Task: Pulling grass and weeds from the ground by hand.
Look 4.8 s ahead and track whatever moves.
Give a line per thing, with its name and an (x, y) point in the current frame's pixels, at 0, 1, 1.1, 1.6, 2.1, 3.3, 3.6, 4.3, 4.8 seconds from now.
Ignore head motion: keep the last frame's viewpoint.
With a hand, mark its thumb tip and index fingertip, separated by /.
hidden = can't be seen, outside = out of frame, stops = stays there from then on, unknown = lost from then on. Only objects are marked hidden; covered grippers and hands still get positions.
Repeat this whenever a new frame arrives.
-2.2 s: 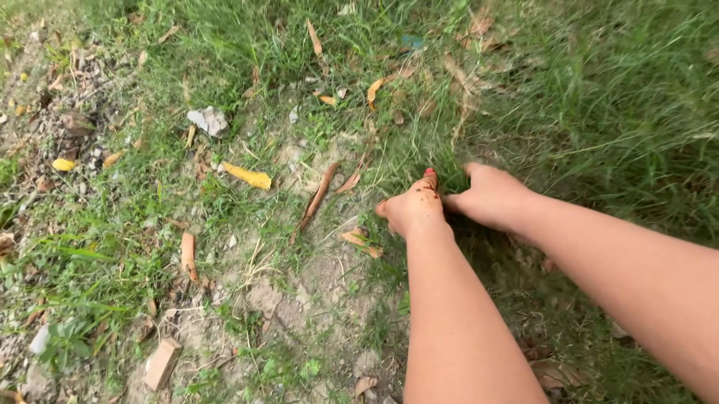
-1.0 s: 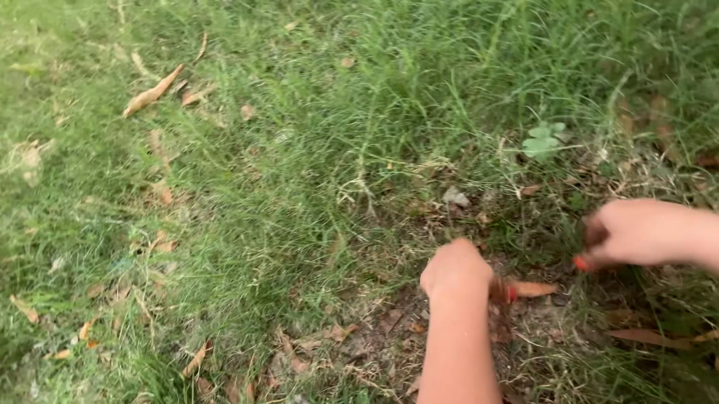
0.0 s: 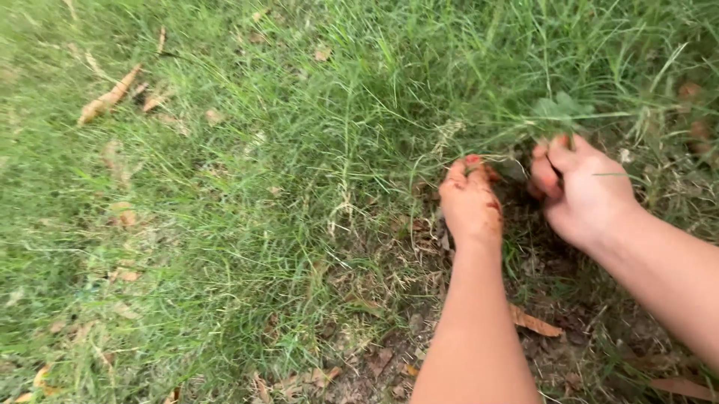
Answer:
bunch of grass and leafy weeds: hidden hidden hidden hidden hidden hidden (452, 156) (459, 142) (478, 146)
left hand: (479, 156)/(486, 156) (311, 317)/(280, 340) (311, 310)/(237, 338) (298, 304)/(285, 295) (284, 293)/(298, 295) (457, 223)/(407, 218) (458, 170)/(414, 161) (459, 168)/(429, 140) (444, 180)/(447, 184)
right hand: (552, 142)/(552, 146) (425, 269)/(436, 253) (384, 284)/(400, 235) (302, 301)/(301, 275) (309, 270)/(311, 278) (468, 256)/(528, 228) (469, 179)/(481, 148) (472, 150)/(479, 130) (476, 132)/(470, 149)

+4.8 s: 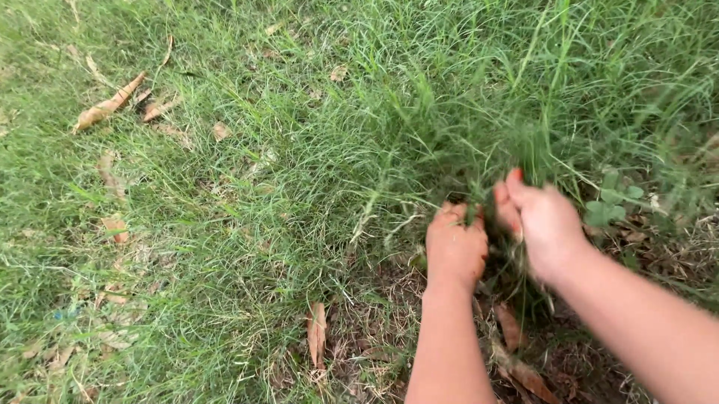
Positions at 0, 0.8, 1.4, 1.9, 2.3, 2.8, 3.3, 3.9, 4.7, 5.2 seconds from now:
bunch of grass and leafy weeds: (511, 185) (479, 278) (408, 267) (430, 250) (455, 244) (445, 241) (434, 246) (468, 284) (539, 281) (568, 202)
left hand: (472, 218)/(473, 220) (470, 363)/(451, 361) (398, 318)/(387, 286) (398, 266)/(385, 245) (384, 272)/(372, 255) (411, 270)/(405, 250) (401, 257)/(411, 254) (452, 319)/(435, 307) (530, 337)/(458, 254) (533, 214)/(516, 193)
right hand: (510, 172)/(503, 189) (468, 290)/(498, 271) (425, 286)/(422, 257) (440, 266)/(431, 255) (450, 238)/(445, 245) (454, 227)/(446, 231) (441, 253)/(430, 260) (497, 307)/(492, 310) (552, 330)/(575, 257) (565, 201)/(555, 208)

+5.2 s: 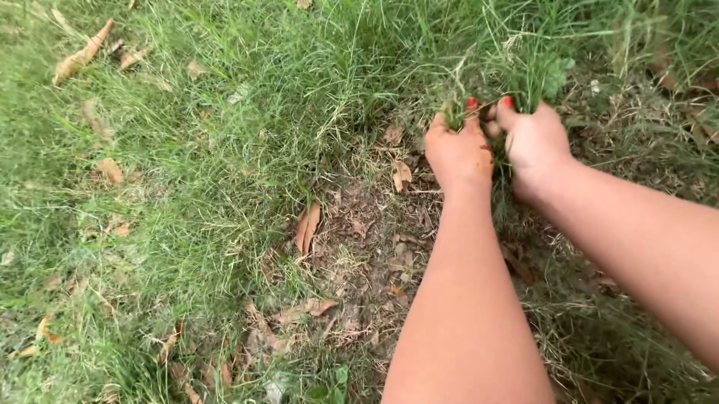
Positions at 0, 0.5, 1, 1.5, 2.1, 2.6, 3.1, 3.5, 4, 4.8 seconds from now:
bunch of grass and leafy weeds: (503, 107) (499, 234) outside (593, 204) (673, 166) (666, 85) (622, 216) (649, 178) (519, 124) (564, 85)
left hand: (472, 121)/(460, 106) (483, 250)/(490, 248) (467, 173)/(458, 164) (560, 229)/(553, 199) (593, 152)/(584, 146) (589, 88)/(559, 89) (607, 223)/(590, 214) (532, 192)/(503, 183) (513, 160)/(454, 123) (481, 94)/(466, 83)
right hand: (500, 105)/(493, 114) (511, 261)/(504, 273) outside (630, 230)/(633, 197) (670, 155)/(662, 169) (661, 77)/(643, 99) (620, 242)/(604, 254) (641, 191)/(622, 187) (524, 168)/(569, 108) (564, 70)/(550, 90)

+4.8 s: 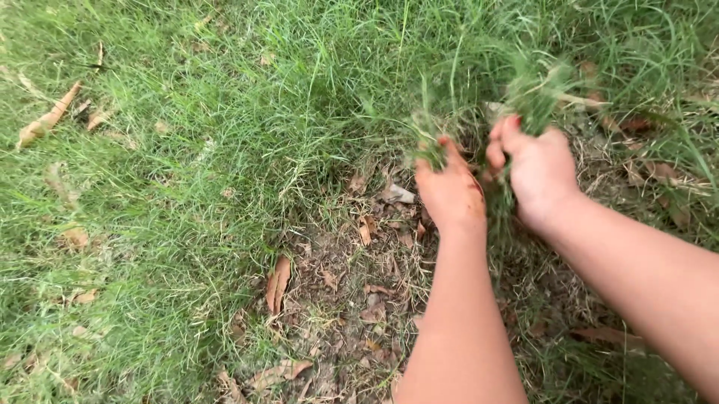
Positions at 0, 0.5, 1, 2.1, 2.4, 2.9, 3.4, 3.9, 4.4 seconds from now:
bunch of grass and leafy weeds: (511, 129) (497, 238) (488, 229) (500, 114) (515, 145) (521, 270) (534, 92) (465, 48) (288, 131)
left hand: (438, 140)/(425, 128) (509, 261)/(482, 261) (465, 254)/(448, 241) (467, 137)/(449, 117) (503, 164)/(485, 159) (515, 294)/(477, 268) (463, 89)/(445, 112) outside (235, 41)/(273, 57)
right hand: (510, 115)/(501, 133) (510, 262)/(515, 272) (488, 244)/(490, 270) (505, 95)/(499, 114) (518, 167)/(514, 194) (523, 299)/(520, 281) (542, 81)/(516, 105) outside/(440, 6) (239, 62)/(245, 73)

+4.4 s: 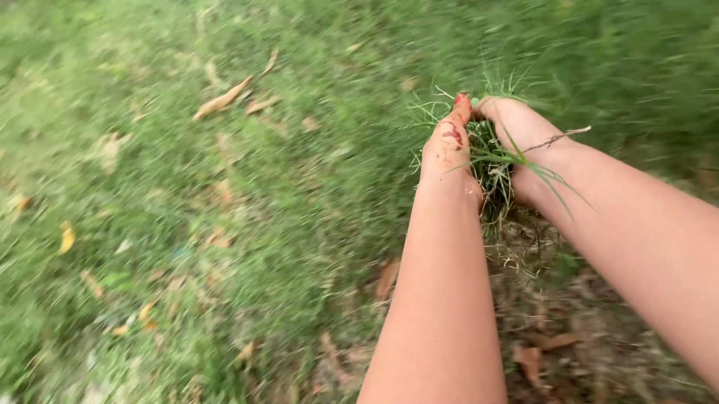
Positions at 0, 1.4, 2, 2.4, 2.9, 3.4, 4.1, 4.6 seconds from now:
bunch of grass and leafy weeds: (490, 157) (206, 342) (203, 369) hidden hidden hidden hidden hidden
left hand: (463, 93)/(463, 106) (192, 329)/(172, 382) (159, 271)/(122, 293) (309, 187)/(257, 161) (486, 158)/(448, 113) (624, 179)/(590, 121) outside outside
right hand: (468, 107)/(462, 113) (207, 365)/(241, 326) (281, 255)/(291, 222) (401, 199)/(407, 148) (596, 194)/(609, 134) outside outside outside

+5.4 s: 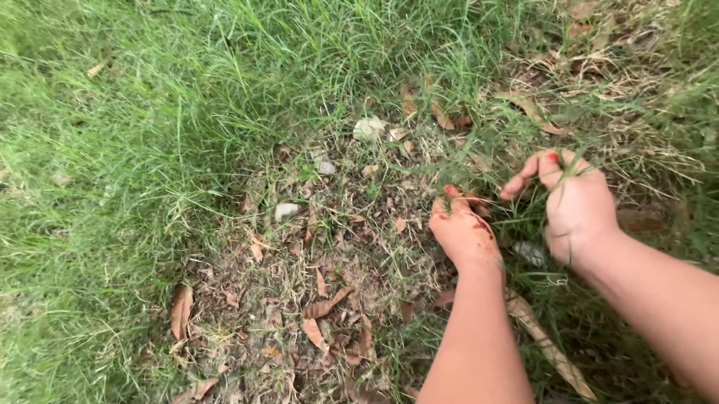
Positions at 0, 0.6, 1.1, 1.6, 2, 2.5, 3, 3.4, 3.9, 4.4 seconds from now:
small handful of grass blades: (522, 185) (517, 189) (481, 316) (361, 186) (375, 206) (406, 212) (452, 286) (397, 182) (394, 152) (393, 128)
left hand: (447, 187)/(459, 194) (480, 173)/(495, 189) (472, 301)/(469, 316) (362, 181)/(370, 196) (419, 238)/(367, 192) (417, 216)/(425, 213) (452, 288)/(452, 307) (402, 191)/(396, 198) (376, 156)/(309, 139) (389, 138)/(384, 130)
right hand: (541, 150)/(530, 170) (545, 191)/(541, 179) (491, 314)/(484, 323) (482, 175)/(473, 179) (481, 272)/(494, 195) (497, 180)/(484, 191) (467, 245)/(458, 250) (458, 221)/(473, 227) (465, 173)/(501, 126) (472, 103)/(466, 111)

